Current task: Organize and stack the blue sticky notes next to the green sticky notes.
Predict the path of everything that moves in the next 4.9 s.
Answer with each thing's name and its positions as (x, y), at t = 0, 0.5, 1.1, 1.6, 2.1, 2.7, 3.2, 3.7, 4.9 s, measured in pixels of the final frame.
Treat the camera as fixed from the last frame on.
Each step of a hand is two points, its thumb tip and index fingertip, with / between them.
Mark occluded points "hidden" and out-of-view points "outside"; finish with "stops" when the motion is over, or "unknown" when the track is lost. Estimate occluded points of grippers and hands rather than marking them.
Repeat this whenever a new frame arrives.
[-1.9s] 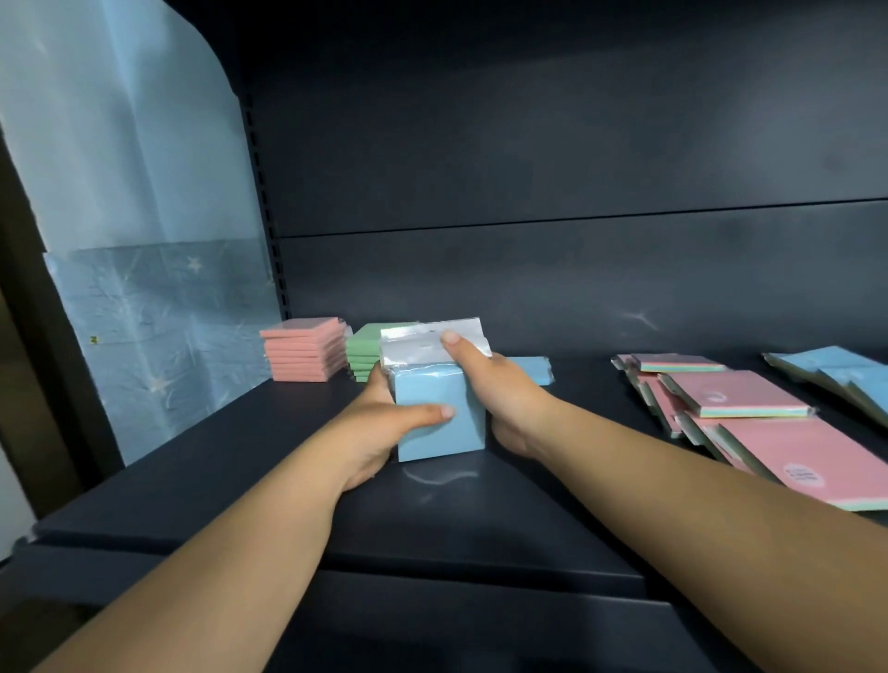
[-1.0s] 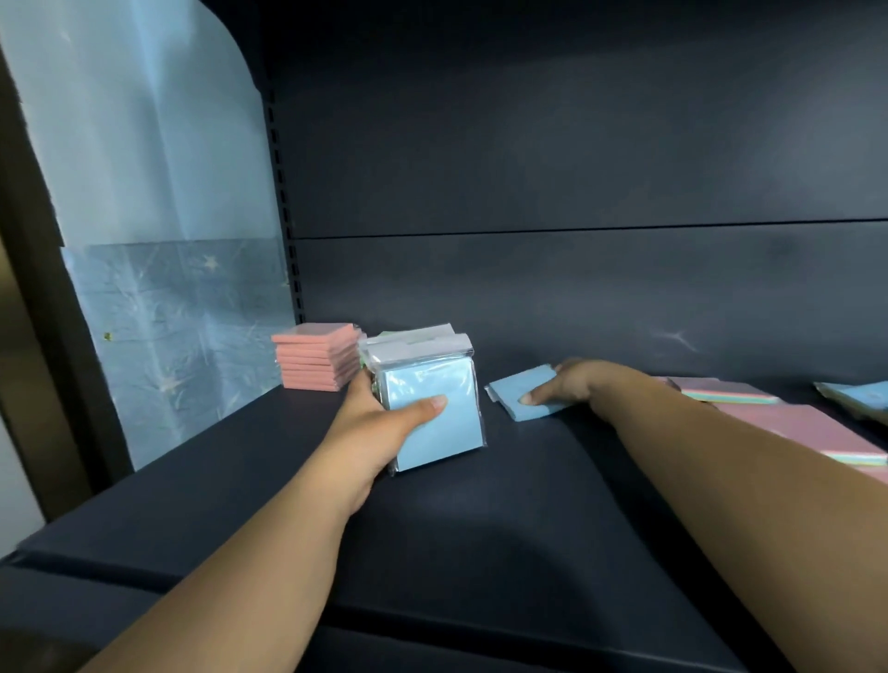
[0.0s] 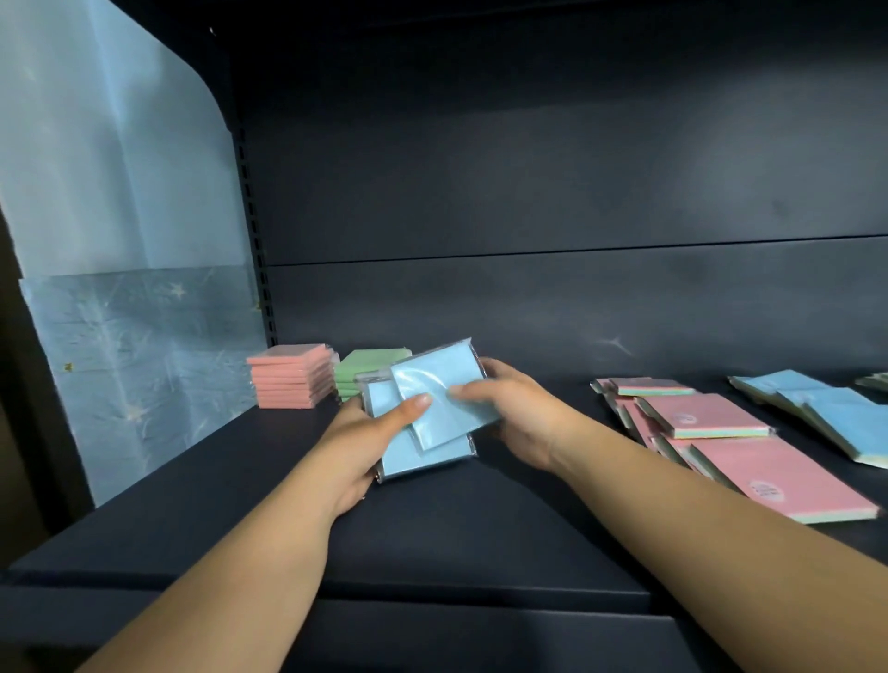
stack of blue sticky note packs: (413, 441) (417, 428) (440, 427) (433, 427) (445, 385) (462, 380) (460, 376) (461, 379) (469, 379)
blue sticky note pack: (444, 393) (465, 415) hidden hidden hidden hidden hidden hidden hidden
left hand: (431, 398)/(426, 385) (464, 429)/(404, 373) (445, 446)/(428, 385) (436, 445)/(423, 400) (445, 387)/(452, 376) (457, 360)/(448, 370) (454, 383)/(445, 390) (443, 407)/(440, 391) (440, 353)/(432, 360)
right hand: (444, 386)/(437, 370) (463, 360)/(469, 367) (432, 381)/(438, 371) (455, 417)/(438, 388) (459, 359)/(452, 375) (473, 345)/(474, 369) (479, 361)/(481, 376) (482, 400)/(485, 386) (577, 346)/(586, 350)

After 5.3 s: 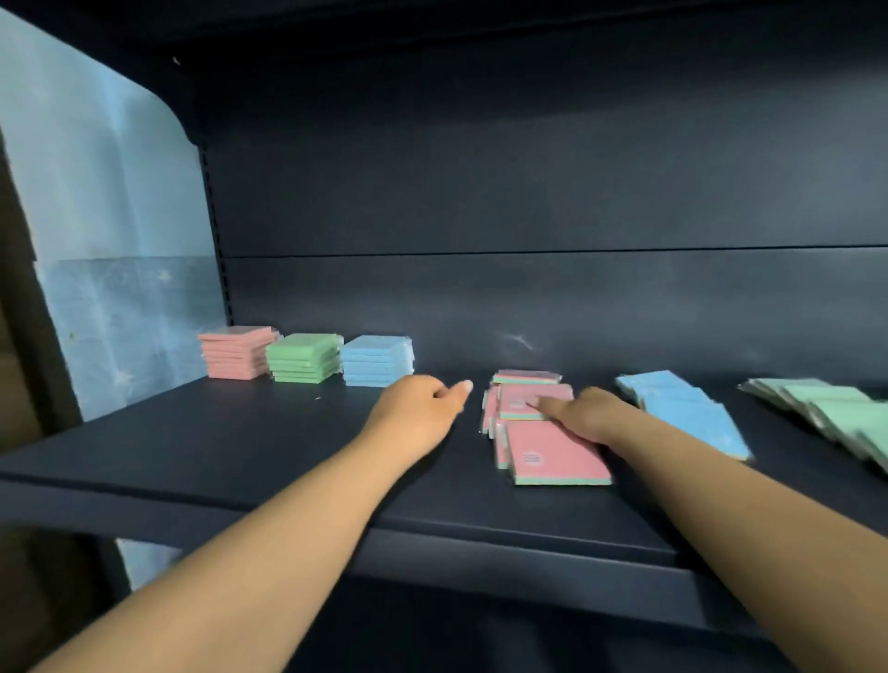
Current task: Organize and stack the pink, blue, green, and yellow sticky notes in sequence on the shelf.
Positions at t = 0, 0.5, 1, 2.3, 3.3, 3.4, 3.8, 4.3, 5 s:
pink sticky note pack: (533, 401) (546, 361) (461, 430) (461, 651) hidden hidden hidden hidden hidden
pink sticky note pack: (555, 452) (555, 452) (555, 452) (531, 523) (457, 508) (449, 488) hidden hidden hidden
stack of pink sticky note packs: hidden hidden hidden hidden (454, 514) (446, 493) (436, 452) (429, 444) (456, 459)
pink sticky note pack: (501, 444) (501, 444) (501, 444) (501, 444) (501, 444) (501, 444) (501, 444) (539, 409) (461, 474)
left hand: (465, 377)/(456, 411) (501, 357)/(516, 389) (438, 375)/(447, 367) (494, 559)/(487, 512) (441, 476)/(440, 450) (436, 454)/(434, 434) (414, 408)/(408, 390) (403, 402)/(398, 388) (449, 437)/(437, 395)
right hand: (532, 395)/(564, 418) (556, 375)/(551, 365) (565, 393)/(580, 429) (534, 466)/(519, 426) (466, 406)/(456, 445) (458, 392)/(450, 435) (523, 414)/(582, 424) (534, 377)/(529, 349) (467, 382)/(445, 403)

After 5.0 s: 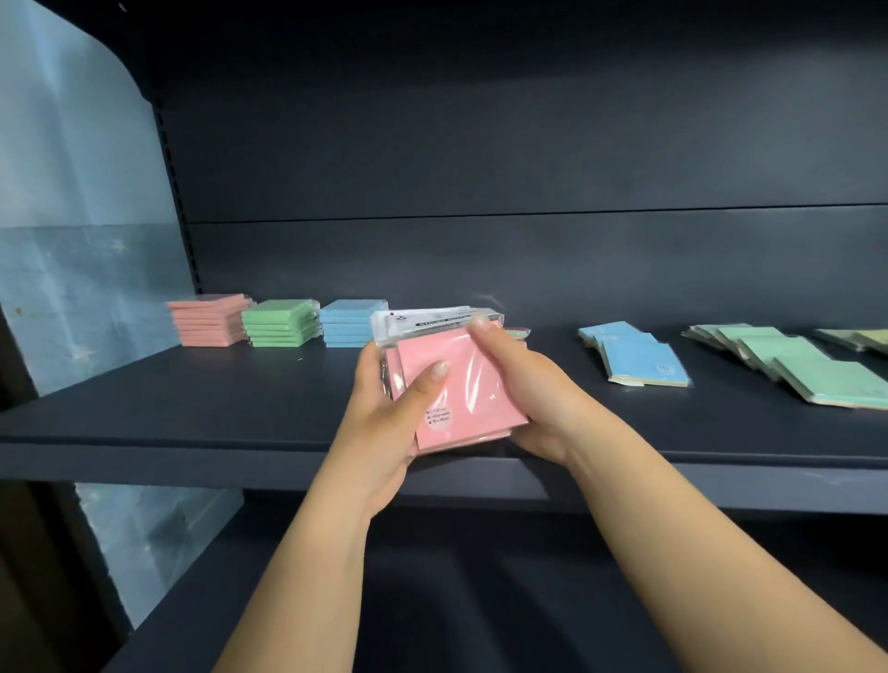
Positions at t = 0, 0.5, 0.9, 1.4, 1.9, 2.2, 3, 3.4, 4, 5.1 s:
stack of pink sticky note packs: (447, 386) (439, 389) (440, 369) (404, 361) (401, 362) (403, 384) (441, 356) (442, 371) (439, 356) (422, 364)
pink sticky note pack: hidden hidden hidden (492, 360) (496, 310) (451, 342) hidden hidden hidden hidden
pink sticky note pack: (516, 333) (516, 333) (516, 333) (516, 333) hidden hidden hidden hidden hidden (508, 294)
left hand: (443, 361)/(428, 331) (434, 356)/(419, 328) (430, 333)/(417, 317) (386, 325)/(376, 312) (382, 323)/(372, 314) (397, 320)/(392, 315) (439, 343)/(420, 311) (440, 358)/(417, 327) (423, 313)/(422, 310) (401, 324)/(394, 332)
right hand: (454, 319)/(432, 343) (447, 325)/(420, 343) (474, 292)/(441, 329) (480, 353)/(529, 352) (493, 312)/(493, 297) (442, 348)/(468, 279) (455, 300)/(447, 300) (446, 307)/(436, 329) (444, 276)/(434, 331) (522, 293)/(524, 288)

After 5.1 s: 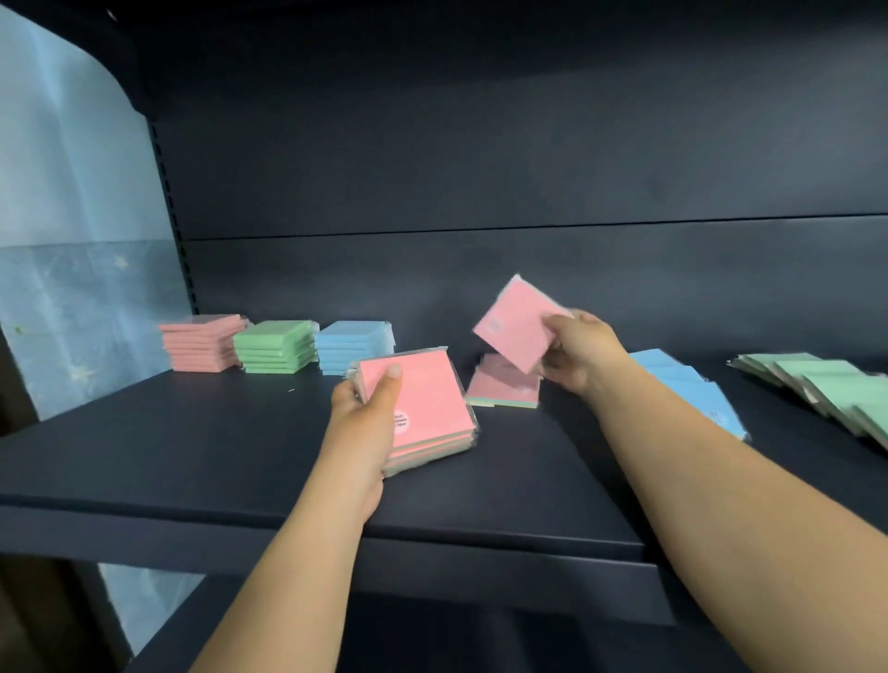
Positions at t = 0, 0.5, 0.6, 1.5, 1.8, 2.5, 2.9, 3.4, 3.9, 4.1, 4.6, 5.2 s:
stack of pink sticky note packs: (418, 408) (415, 426) (418, 429) (441, 399) (448, 412) (439, 405) (408, 396) (406, 398) (405, 395) (406, 398) (417, 405) (420, 423)
pink sticky note pack: (522, 323) (456, 375) (453, 375) (443, 398) hidden hidden hidden hidden hidden hidden hidden hidden
pink sticky note pack: (504, 387) (504, 387) (504, 387) (504, 387) (504, 387) (504, 387) (504, 387) (506, 401) (512, 419) (530, 424) (461, 353) (445, 373)
left hand: (393, 361)/(387, 369) (391, 340)/(403, 361) (407, 343)/(408, 362) (448, 366)/(422, 348) (463, 397)/(426, 361) (439, 374)/(433, 360) (405, 367)/(393, 354) (403, 371)/(396, 361) (400, 371)/(392, 362) (403, 370)/(394, 360) (414, 365)/(408, 356) (422, 358)/(417, 358)
right hand: (539, 319)/(541, 314) (466, 361)/(468, 331) (457, 359)/(460, 318) (450, 338)/(440, 329) (448, 357)/(454, 346) (435, 335)/(425, 380) (503, 356)/(539, 367) (509, 406)/(531, 396) (492, 421)/(518, 420) (495, 434)/(535, 423) (435, 333)/(444, 357) (444, 336)/(441, 344)

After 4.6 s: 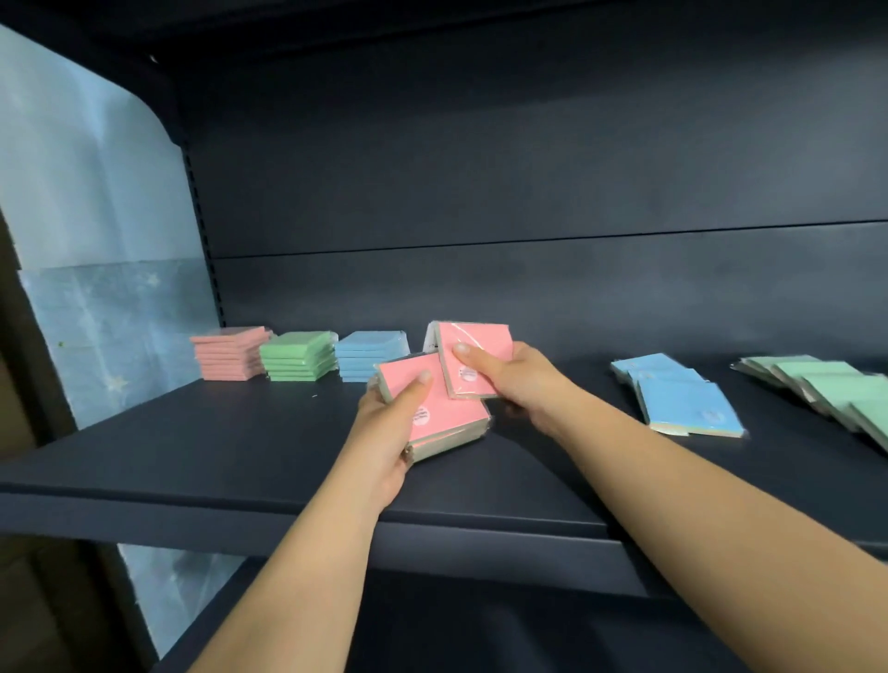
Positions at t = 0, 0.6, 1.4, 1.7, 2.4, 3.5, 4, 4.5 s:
stack of pink sticky note packs: (433, 407) (437, 422) (449, 409) (449, 411) (447, 367) (421, 372) (429, 379) (440, 376)
pink sticky note pack: (473, 358) (459, 377) hidden hidden hidden hidden hidden hidden
pink sticky note pack: (523, 373) (523, 373) (523, 373) (523, 373) (523, 373) (501, 363) (457, 324) (451, 339)
left hand: (430, 369)/(424, 361) (437, 363)/(433, 363) (470, 417)/(430, 357) (469, 404)/(420, 359) (454, 342)/(460, 332) (421, 344)/(421, 359) (422, 334)/(431, 351) (444, 338)/(445, 346)
right hand: (449, 340)/(457, 362) (458, 343)/(454, 350) (433, 345)/(460, 322) (435, 342)/(430, 367) (451, 315)/(440, 347) (493, 373)/(532, 363) (459, 333)/(460, 322) (468, 296)/(443, 324)

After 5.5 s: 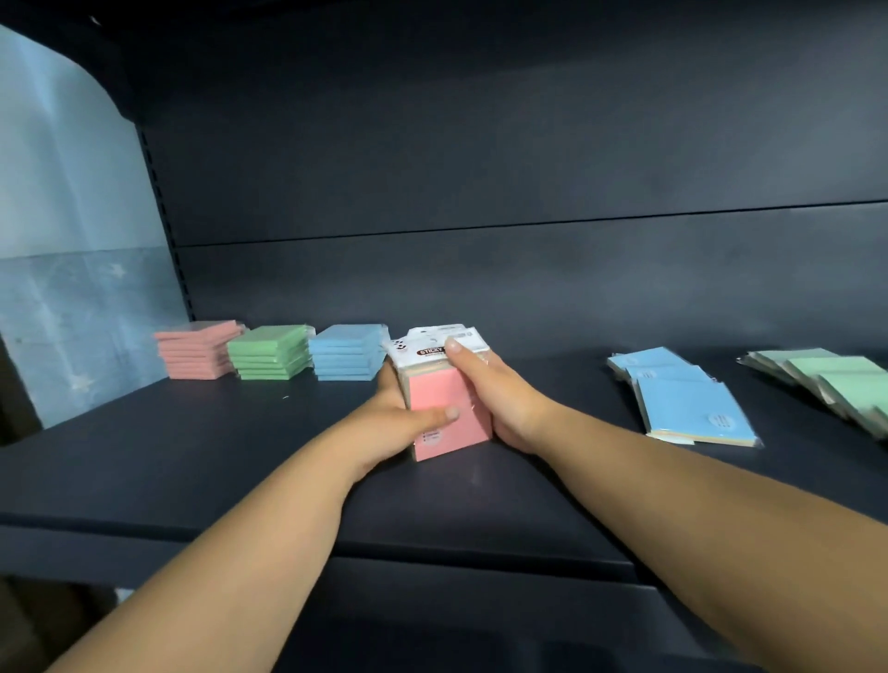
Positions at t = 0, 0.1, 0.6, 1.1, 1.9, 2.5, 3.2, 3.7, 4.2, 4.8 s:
stack of pink sticky note packs: (444, 395) (442, 395) (439, 393) (428, 355) (438, 351) stops
blue sticky note pack: (697, 411) (697, 411) (697, 411) (697, 411) (697, 411) (697, 411) (697, 411) (697, 411) (719, 382) (634, 355)
left hand: (459, 412)/(421, 353) (452, 406)/(420, 354) (440, 430)/(427, 363) (415, 360)/(418, 357) (423, 334)/(429, 342) (412, 332)/(431, 336) (406, 296)/(403, 285) (517, 345)/(502, 352) (659, 378)/(648, 429) (593, 338)/(610, 341)
right hand: (436, 338)/(422, 348) (432, 343)/(423, 349) (438, 377)/(421, 360) (440, 338)/(445, 355) (448, 322)/(453, 352) (454, 309)/(432, 334) (499, 308)/(516, 326) (662, 377)/(730, 387) (711, 372)/(712, 387) (731, 333)/(739, 357)

